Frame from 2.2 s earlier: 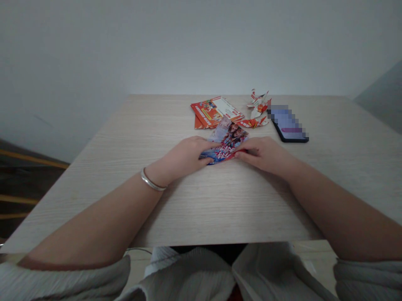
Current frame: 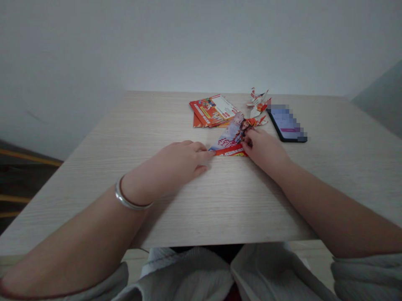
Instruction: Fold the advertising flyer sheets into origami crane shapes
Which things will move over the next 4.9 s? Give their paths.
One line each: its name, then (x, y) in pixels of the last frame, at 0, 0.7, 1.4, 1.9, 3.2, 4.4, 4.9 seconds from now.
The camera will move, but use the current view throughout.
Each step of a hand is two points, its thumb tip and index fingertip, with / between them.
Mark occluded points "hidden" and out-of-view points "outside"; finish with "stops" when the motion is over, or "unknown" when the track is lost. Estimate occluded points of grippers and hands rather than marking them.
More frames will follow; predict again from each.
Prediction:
right hand: (244, 142)/(243, 144) (244, 142)/(242, 141) (238, 146)/(241, 143) (237, 147)/(238, 141) (241, 144)/(234, 146) (241, 144)/(236, 147) (238, 142)/(234, 145)

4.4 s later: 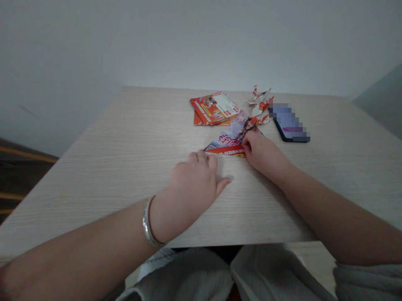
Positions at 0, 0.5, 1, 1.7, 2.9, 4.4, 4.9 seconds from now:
blue and red folded flyer: (234, 139) (233, 137) (233, 137) (234, 136) (239, 138) (231, 130) (232, 130)
left hand: (226, 179)/(209, 165) (223, 171)/(221, 156) (232, 174)/(230, 155) (231, 173)/(230, 153) (211, 160)/(201, 169) (232, 150)/(223, 153) (226, 149)/(217, 154)
right hand: (247, 144)/(242, 147) (244, 142)/(240, 145) (243, 142)/(243, 142) (240, 153)/(231, 154) unknown

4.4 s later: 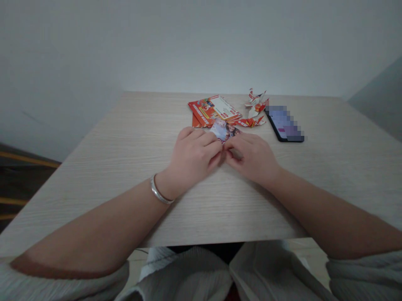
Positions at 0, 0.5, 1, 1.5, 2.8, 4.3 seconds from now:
blue and red folded flyer: (222, 133) (224, 133) (225, 134) (224, 140) (224, 145) (220, 149)
left hand: (223, 150)/(216, 153) (218, 150)/(211, 154) (209, 144)/(207, 150) (211, 150)/(213, 151) (208, 156)/(205, 156) (204, 147)/(212, 146)
right hand: (228, 151)/(225, 154) (240, 149)/(236, 150) (253, 141)/(248, 141) (240, 142)/(237, 145) (240, 148)/(237, 149) (245, 149)/(242, 151)

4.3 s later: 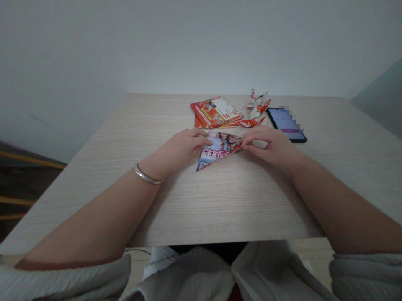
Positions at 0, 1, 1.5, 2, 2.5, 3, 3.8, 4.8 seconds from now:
blue and red folded flyer: (219, 147) (227, 155) (221, 149) (220, 150) (218, 146) (217, 146) (213, 148) (212, 149)
left hand: (203, 145)/(212, 145) (220, 171)/(222, 165) (219, 176)/(227, 158) (218, 182)/(223, 156) (214, 159)/(213, 162) (209, 152)/(210, 154) (206, 149)/(202, 149) (203, 149)/(200, 149)
right hand: (244, 146)/(241, 149) (234, 151)/(223, 149) (232, 150)/(229, 151) (234, 162)/(227, 157) (232, 163)/(227, 159) (231, 160)/(230, 161) (228, 154)/(219, 152) (226, 156)/(222, 154)

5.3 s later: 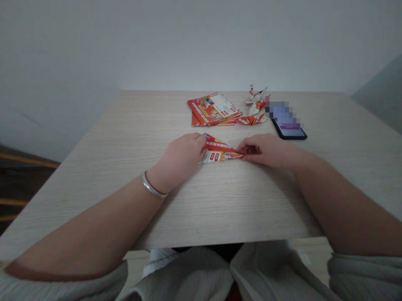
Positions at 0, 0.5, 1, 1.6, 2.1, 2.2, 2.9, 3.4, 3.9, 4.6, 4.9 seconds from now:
blue and red folded flyer: (214, 149) (212, 147) (212, 147) (212, 146) (211, 141) (211, 141) (214, 140) (211, 139) (210, 139) (208, 138) (206, 138)
left hand: (205, 148)/(203, 148) (202, 146)/(199, 146) (202, 146)/(200, 147) (200, 144)/(199, 144) (209, 159)/(207, 157) (209, 159)/(207, 157) (214, 155)/(213, 148) (219, 162)/(219, 148) (219, 163)/(215, 147) (220, 165)/(216, 144) (220, 169)/(216, 146)
right hand: (242, 157)/(236, 154) (245, 152)/(241, 153) (249, 146)/(246, 147) (229, 152)/(216, 151) (230, 148)/(219, 148) (231, 148)/(219, 147) (232, 148)/(221, 148) (233, 148)/(224, 147) (234, 147)/(226, 147) (228, 149)/(221, 149) (229, 149)/(223, 150)

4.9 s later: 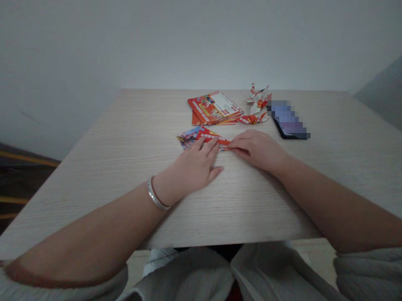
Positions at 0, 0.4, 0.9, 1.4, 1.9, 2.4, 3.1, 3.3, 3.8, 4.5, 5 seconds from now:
left hand: (223, 169)/(219, 146) (224, 170)/(223, 146) (225, 170)/(221, 147) (224, 169)/(222, 148) (224, 169)/(222, 147) (224, 169)/(221, 148) (225, 170)/(224, 147) (225, 170)/(224, 147) (226, 170)/(224, 147) (228, 168)/(229, 148) (229, 167)/(229, 148)
right hand: (232, 149)/(226, 150) (231, 148)/(226, 149) (237, 148)/(231, 149) (241, 148)/(236, 149) (244, 150)/(237, 152) (248, 148)/(244, 152) (240, 150)/(234, 147) (239, 150)/(235, 149) (243, 150)/(238, 152) (241, 151)/(237, 151) (248, 148)/(243, 151)

